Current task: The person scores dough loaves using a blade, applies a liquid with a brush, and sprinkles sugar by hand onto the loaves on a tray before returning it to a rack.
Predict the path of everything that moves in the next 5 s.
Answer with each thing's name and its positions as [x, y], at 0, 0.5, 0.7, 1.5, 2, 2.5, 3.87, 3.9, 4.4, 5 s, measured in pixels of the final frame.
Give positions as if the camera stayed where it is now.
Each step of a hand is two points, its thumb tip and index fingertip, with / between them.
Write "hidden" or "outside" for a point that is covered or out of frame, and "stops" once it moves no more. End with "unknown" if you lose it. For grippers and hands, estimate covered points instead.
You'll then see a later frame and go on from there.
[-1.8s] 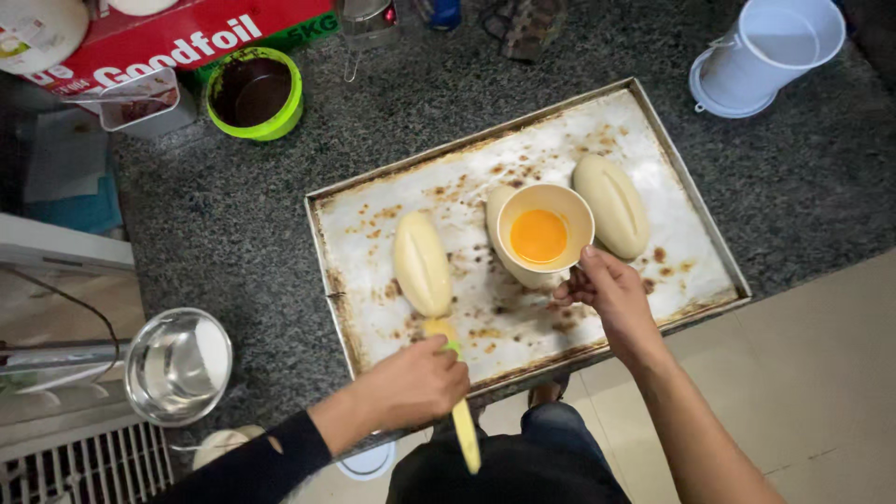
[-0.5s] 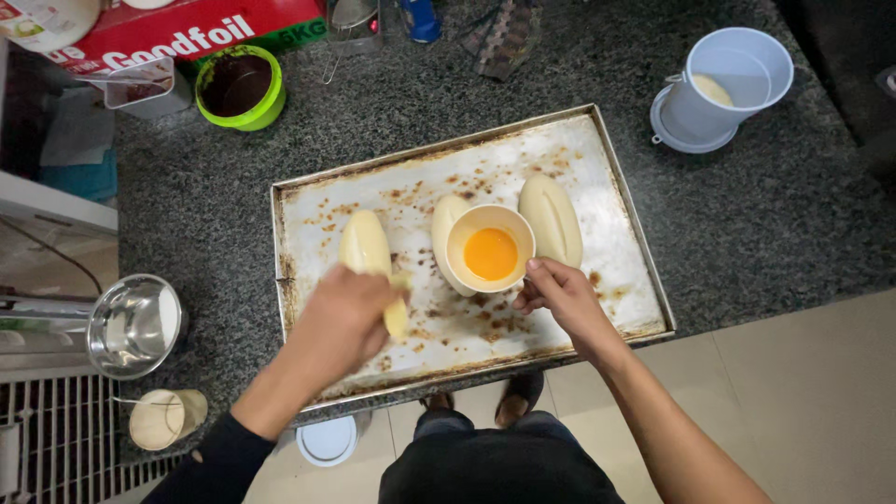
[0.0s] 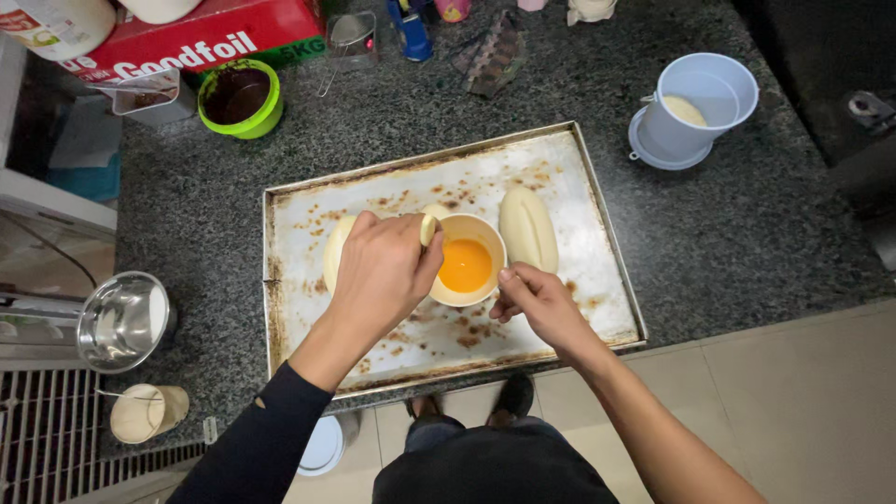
cream plastic mug: [463, 260] [477, 257] [487, 248] [573, 216] [564, 221] [563, 225] [564, 232] [564, 232] [553, 233] [534, 228]
yellow and green pastry brush: [428, 238] [463, 247] [433, 212] [470, 366] [460, 362] [454, 252] [472, 340] [470, 305] [469, 298] [456, 340]
left hand: [442, 235]/[428, 240] [459, 262]/[449, 241] [456, 209]/[446, 215] [461, 354]/[456, 350] [453, 351]/[452, 345] [441, 250]/[449, 247] [456, 327]/[458, 321] [458, 313]/[463, 306] [456, 302]/[456, 295] [451, 341]/[447, 336]
right hand: [505, 271]/[498, 294] [519, 269]/[507, 292] [532, 265]/[523, 289] [612, 240]/[593, 263] [603, 242]/[586, 267] [604, 248]/[585, 272] [605, 255]/[583, 276] [603, 256]/[582, 276] [594, 255]/[572, 273] [573, 249]/[556, 275]

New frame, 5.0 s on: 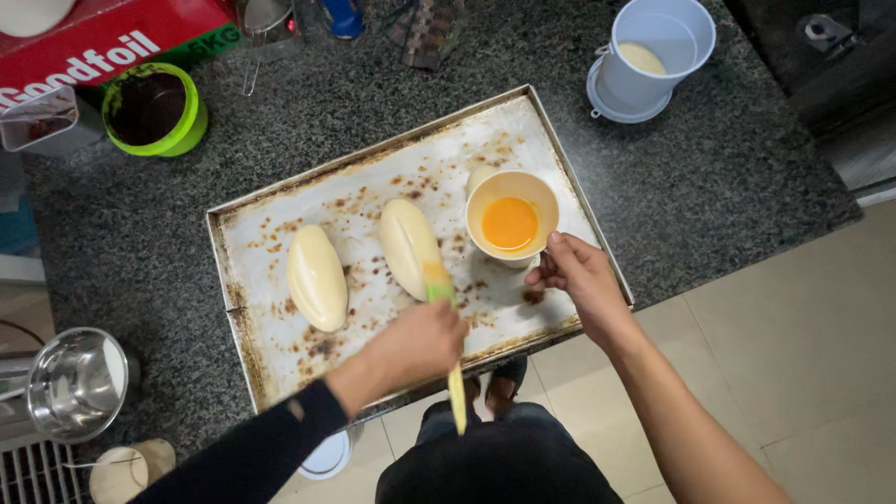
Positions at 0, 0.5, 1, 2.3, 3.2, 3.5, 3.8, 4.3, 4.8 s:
cream plastic mug: [511, 216] [458, 233] [411, 254] [448, 199] [441, 200] [451, 199] [459, 201] [488, 190] [515, 191]
yellow and green pastry brush: [449, 344] [358, 220] [363, 235] [349, 342] [344, 264] [342, 310] [338, 268] [340, 212] [404, 222]
left hand: [444, 346]/[439, 342] [387, 224]/[389, 220] [376, 236]/[361, 240] [355, 338]/[362, 329] [348, 268]/[353, 263] [360, 317]/[364, 300] [347, 260]/[344, 268] [350, 212]/[349, 202] [392, 240]/[405, 222]
right hand: [554, 233]/[541, 261] [502, 248]/[489, 271] [453, 264]/[446, 286] [487, 221]/[470, 236] [479, 223]/[463, 235] [491, 224]/[476, 241] [500, 222]/[479, 236] [533, 205]/[517, 225] [560, 200]/[542, 225]

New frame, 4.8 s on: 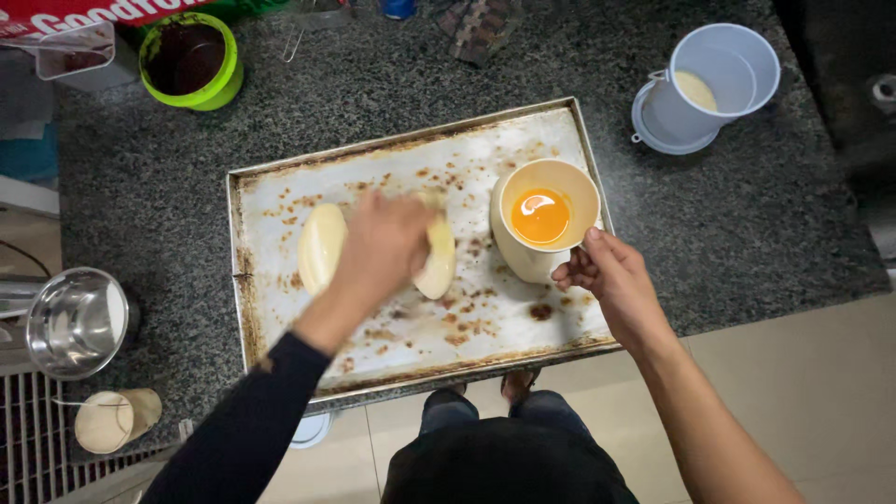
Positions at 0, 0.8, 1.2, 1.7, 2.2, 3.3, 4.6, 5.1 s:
cream plastic mug: [547, 210] [580, 218] [577, 224] [581, 231] [599, 225] [688, 199] stops
yellow and green pastry brush: [431, 224] [468, 262] [516, 258] [595, 199] [643, 217] [604, 264] [585, 163] [604, 249]
left hand: [416, 240]/[432, 224] [461, 264]/[456, 264] [527, 273]/[531, 264] [616, 200]/[598, 205] [632, 225]/[631, 204] [589, 271]/[592, 267] [574, 177]/[580, 169] [593, 257]/[594, 255]
right hand: [593, 227]/[569, 249] [624, 239]/[602, 262] [624, 243]/[602, 264] [630, 250]/[612, 274] [644, 241]/[621, 264] [731, 229]/[707, 252] [727, 231]/[700, 252] [730, 232]/[704, 259]

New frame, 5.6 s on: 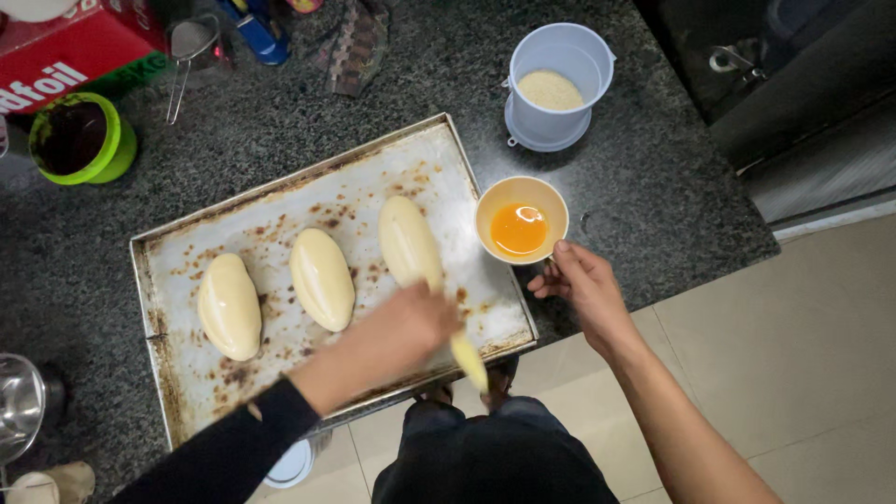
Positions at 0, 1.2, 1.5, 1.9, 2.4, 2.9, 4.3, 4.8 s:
cream plastic mug: [522, 220] [536, 214] [542, 216] [512, 218] [448, 239] [402, 244] [473, 216] [475, 222]
yellow and green pastry brush: [451, 330] [459, 282] [466, 301] [434, 243] [406, 223] [354, 242] [324, 238] [302, 215]
left hand: [434, 337]/[443, 335] [451, 293]/[451, 290] [455, 301]/[449, 299] [459, 261]/[456, 261] [418, 220]/[406, 224] [354, 253]/[338, 232] [336, 231]/[341, 226] [314, 217]/[319, 222]
right hand: [561, 243]/[546, 268] [576, 238]/[560, 265] [583, 240]/[568, 267] [556, 239]/[543, 264] [492, 252]/[478, 275] [443, 254]/[434, 277] [510, 244]/[495, 267] [510, 252]/[495, 274]

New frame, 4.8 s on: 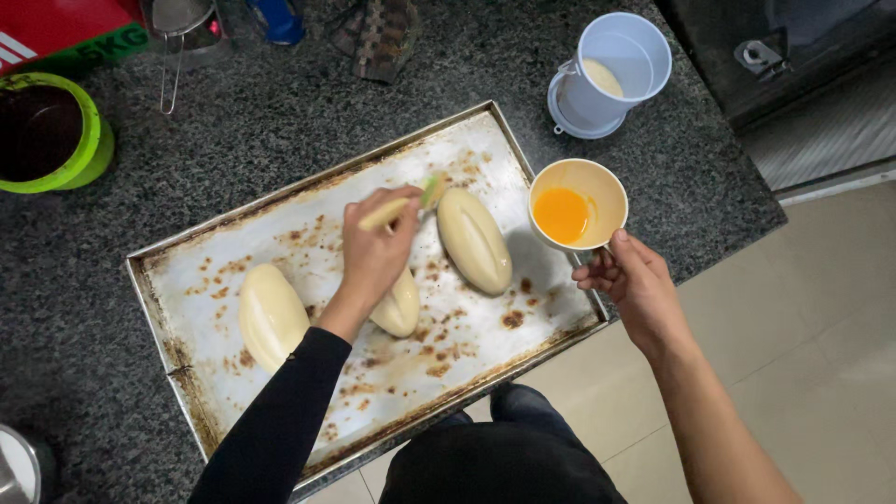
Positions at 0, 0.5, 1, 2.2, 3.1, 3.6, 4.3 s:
cream plastic mug: [577, 204] [579, 213] [582, 205] [586, 202] [625, 199] [639, 190] [674, 181]
yellow and green pastry brush: [402, 207] [397, 219] [434, 239] [545, 319] [614, 191] [685, 198] [690, 197]
left hand: [418, 208]/[418, 213] [407, 221]/[410, 217] [455, 246]/[458, 241] [565, 323]/[565, 318] [699, 183]/[702, 167] [725, 213]/[754, 178] [550, 263]/[539, 229]
right hand: [621, 230]/[601, 254] [624, 244]/[599, 260] [634, 232]/[609, 248] [665, 211]/[647, 235] [705, 207]/[686, 225] [708, 200]/[688, 217] [631, 120]/[624, 124]

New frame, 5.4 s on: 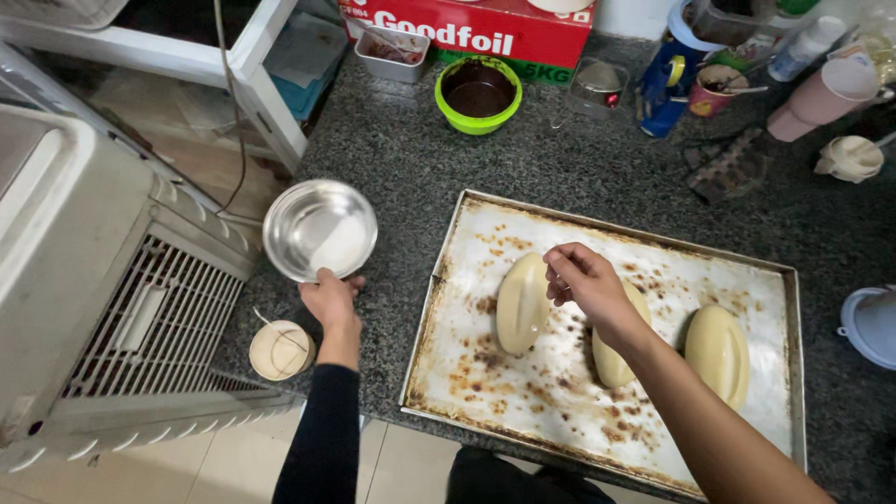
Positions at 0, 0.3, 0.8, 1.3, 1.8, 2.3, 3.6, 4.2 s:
steel bowl of sugar: [319, 231] [468, 247] [630, 316] [647, 352] [686, 338] [712, 343] [698, 325] [638, 340]
left hand: [323, 268]/[319, 261] [413, 260]/[423, 255] [610, 331]/[610, 299] [627, 370]/[627, 362] [552, 341]/[553, 330] [561, 310]/[567, 305] [554, 262]/[563, 255] [628, 385]/[617, 363]
right hand: [552, 256]/[546, 262] [578, 256]/[568, 238] [675, 312]/[676, 283] [694, 344]/[691, 315] [740, 335]/[734, 313] [770, 346]/[765, 325] [756, 330]/[751, 311] [685, 331]/[681, 310]

